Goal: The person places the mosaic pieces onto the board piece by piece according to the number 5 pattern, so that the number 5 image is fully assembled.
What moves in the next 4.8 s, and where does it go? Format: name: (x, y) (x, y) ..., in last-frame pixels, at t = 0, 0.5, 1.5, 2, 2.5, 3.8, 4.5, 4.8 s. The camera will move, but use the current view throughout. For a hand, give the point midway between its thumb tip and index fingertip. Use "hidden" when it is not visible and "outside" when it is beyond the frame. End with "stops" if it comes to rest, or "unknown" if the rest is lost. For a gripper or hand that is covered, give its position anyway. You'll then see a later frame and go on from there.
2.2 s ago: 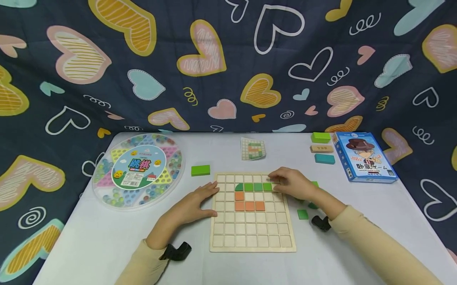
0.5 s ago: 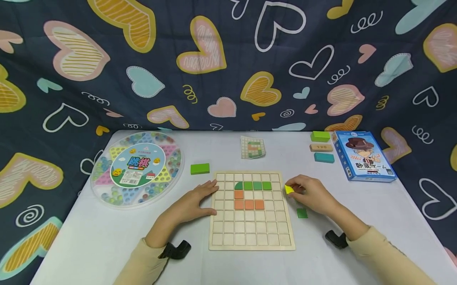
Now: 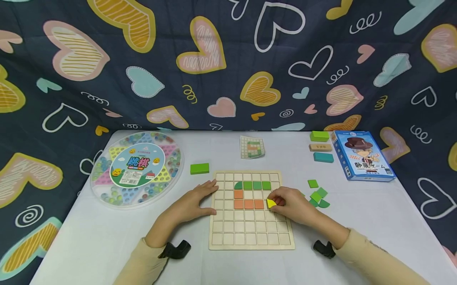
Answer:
bright green square tile: (313, 184) (313, 184) (313, 184) (312, 183) (313, 184) (285, 205) (270, 214) (270, 215)
right hand: (266, 206) (263, 207) (311, 182) (309, 182) (310, 183) (283, 206) (268, 216) (275, 211)

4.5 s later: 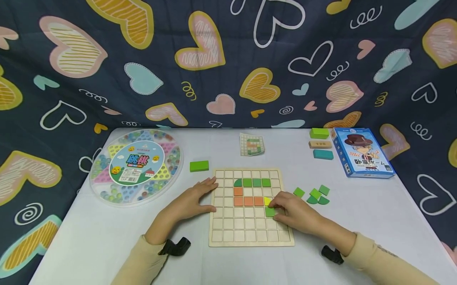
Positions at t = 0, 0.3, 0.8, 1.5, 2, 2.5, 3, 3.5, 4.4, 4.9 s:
bright green square tile: (298, 192) (298, 192) (298, 192) (298, 191) (287, 204) (274, 221) stops
right hand: (268, 213) (275, 208) (295, 192) (295, 191) (286, 206) (272, 223) (270, 224) (299, 207) (320, 200) (318, 202)

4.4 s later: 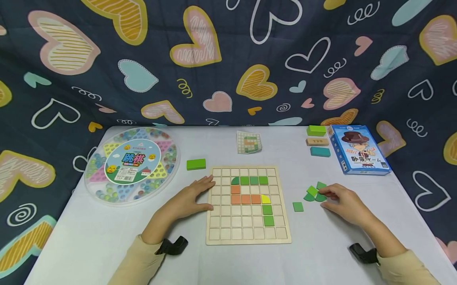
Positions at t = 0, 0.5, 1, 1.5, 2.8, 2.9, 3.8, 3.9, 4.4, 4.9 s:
dark green quarter-circle tile: (321, 198) (320, 199) (318, 198) (290, 216) (270, 232) stops
medium green square tile: (321, 186) (321, 186) (321, 186) (321, 186) (321, 186) (321, 186) (322, 186) (322, 186) (310, 189) (272, 218)
right hand: (317, 198) (316, 200) (312, 200) (284, 218) (273, 223) (280, 215) (320, 188) (321, 187) (309, 191) (272, 219)

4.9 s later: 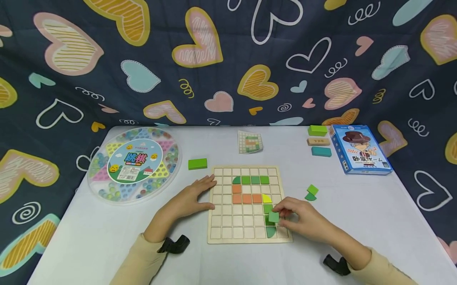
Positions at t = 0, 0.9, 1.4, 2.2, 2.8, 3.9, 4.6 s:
medium green square tile: (273, 217) (261, 232) stops
medium green square tile: (299, 206) (299, 206) (299, 206) (299, 206) (296, 203) (252, 231) (249, 231)
right hand: (273, 218) (258, 233) (280, 209) (297, 202) (294, 204) (250, 232) (255, 221)

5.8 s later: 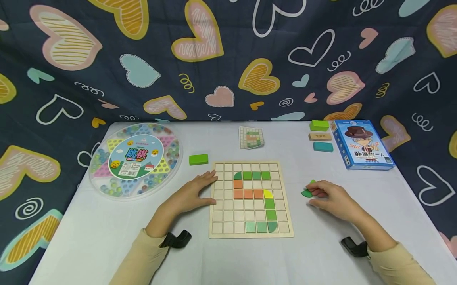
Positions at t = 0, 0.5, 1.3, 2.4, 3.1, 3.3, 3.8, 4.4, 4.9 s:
dark green quarter-circle tile: (306, 194) (307, 195) (294, 193) (241, 226) stops
bright green square tile: (312, 183) (312, 183) (312, 183) (312, 183) (312, 183) (312, 183) (312, 183) (315, 185) (293, 189)
right hand: (305, 195) (306, 196) (294, 196) (241, 228) (242, 221) (258, 208) (303, 185) (313, 185) (291, 191)

